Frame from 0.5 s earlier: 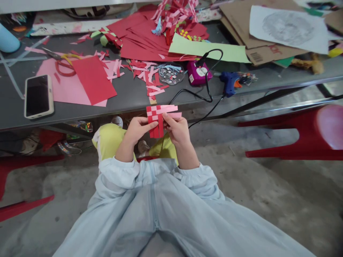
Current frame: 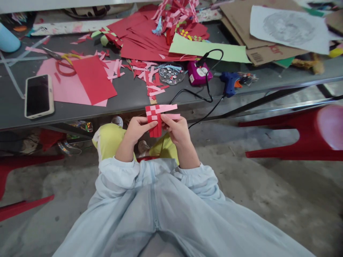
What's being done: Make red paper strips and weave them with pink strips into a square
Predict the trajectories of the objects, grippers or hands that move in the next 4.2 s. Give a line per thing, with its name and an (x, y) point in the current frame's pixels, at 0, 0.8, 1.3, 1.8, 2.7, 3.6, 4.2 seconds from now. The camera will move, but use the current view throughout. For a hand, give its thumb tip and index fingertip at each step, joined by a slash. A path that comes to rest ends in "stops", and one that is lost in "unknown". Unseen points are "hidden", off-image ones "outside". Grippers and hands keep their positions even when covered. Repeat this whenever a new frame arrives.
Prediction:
red and pink woven paper piece: (156, 115) (157, 114) (162, 114) (163, 113) (165, 114) (163, 114) (160, 117)
left hand: (161, 124)/(158, 122) (161, 124)/(159, 124) (156, 117)/(154, 120) (152, 118)/(154, 119) (154, 119)/(155, 119) (155, 119)/(155, 119) (155, 119)/(150, 123)
right hand: (161, 115)/(162, 120) (161, 115)/(160, 118) (159, 116)/(158, 119) (156, 119)/(156, 121) (157, 120)/(159, 123) (157, 121)/(158, 123) (165, 113)/(164, 116)

